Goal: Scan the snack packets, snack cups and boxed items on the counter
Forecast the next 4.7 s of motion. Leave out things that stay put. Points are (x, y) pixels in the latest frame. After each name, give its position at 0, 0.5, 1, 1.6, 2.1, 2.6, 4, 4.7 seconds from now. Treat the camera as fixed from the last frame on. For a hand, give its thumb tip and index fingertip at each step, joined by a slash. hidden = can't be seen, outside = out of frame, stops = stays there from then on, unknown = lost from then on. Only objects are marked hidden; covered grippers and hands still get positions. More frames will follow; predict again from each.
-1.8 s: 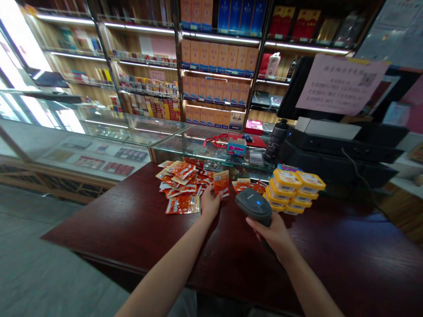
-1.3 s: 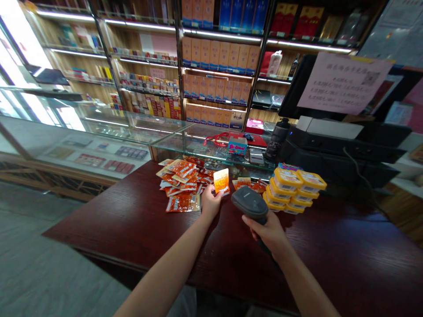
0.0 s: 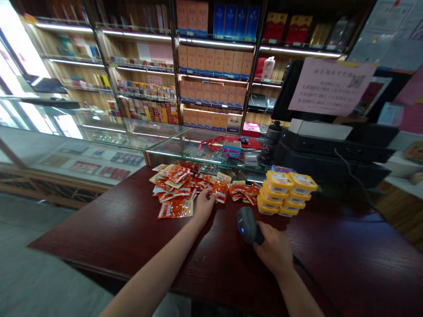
orange-red snack packet: (221, 188) (229, 178) (245, 184) stops
orange-red snack packet: hidden (211, 177) (211, 177) (211, 177) (214, 180) (221, 176) (219, 190) (215, 184)
left hand: (219, 194)/(217, 192) (234, 178)/(232, 177) (237, 188)/(240, 188) (207, 182)/(210, 180) (209, 184)/(210, 181) (211, 175)/(214, 178) (224, 196)/(224, 194) (219, 192)/(218, 190)

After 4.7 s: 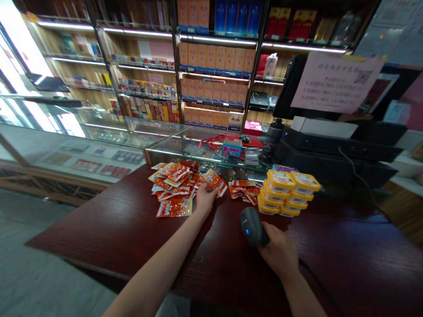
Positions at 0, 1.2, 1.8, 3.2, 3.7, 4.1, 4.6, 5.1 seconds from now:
gray handheld barcode scanner: (252, 227) (250, 229) (250, 229) (243, 212) (242, 210) (242, 221) (247, 222) (246, 224)
orange-red snack packet: (214, 182) (231, 184) (230, 183) hidden hidden hidden hidden hidden
orange-red snack packet: (206, 182) (206, 182) (206, 179) (213, 187) (214, 187) (214, 188) (219, 181) (231, 184)
left hand: (218, 190)/(217, 189) (238, 200)/(235, 190) (215, 188)/(215, 188) (217, 195)/(212, 188) (217, 195)/(212, 188) (216, 194)/(213, 188) (226, 184)/(225, 183) (235, 193)/(238, 190)
right hand: (263, 238)/(258, 228) (262, 241)/(255, 229) (261, 240)/(255, 230) (235, 224)/(239, 221) (231, 220)/(238, 225) (248, 232)/(246, 220) (257, 235)/(252, 224) (257, 236)/(252, 225)

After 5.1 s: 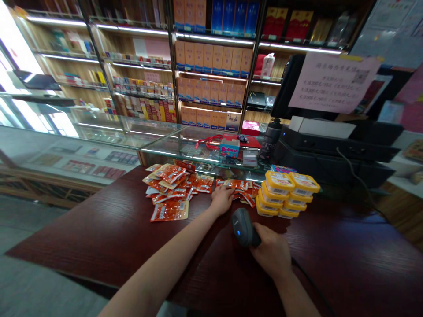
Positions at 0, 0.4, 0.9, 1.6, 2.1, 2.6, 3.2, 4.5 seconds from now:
gray handheld barcode scanner: (245, 228) (244, 229) (244, 229) (244, 222) (242, 220) (240, 219) (241, 227) (247, 229)
orange-red snack packet: (204, 183) (204, 183) (205, 179) (209, 188) (209, 188) (212, 189) (210, 189) (224, 191)
left hand: (233, 195)/(236, 192) (209, 186)/(209, 184) (206, 188)/(204, 179) (215, 196)/(212, 191) (216, 196)/(213, 191) (218, 198)/(213, 192) (214, 193)/(208, 191) (218, 183)/(221, 181)
right hand: (256, 240)/(251, 229) (256, 240)/(250, 230) (255, 240)/(250, 229) (240, 234)/(241, 225) (231, 233)/(238, 238) (229, 231)/(236, 237) (250, 239)/(247, 226) (255, 240)/(252, 229)

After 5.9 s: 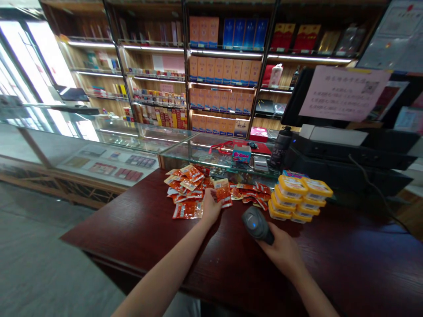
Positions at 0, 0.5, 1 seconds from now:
gray handheld barcode scanner: (257, 225) (254, 215) (251, 221)
right hand: (259, 235)/(259, 227) (243, 223)/(248, 231) (253, 233)/(253, 226)

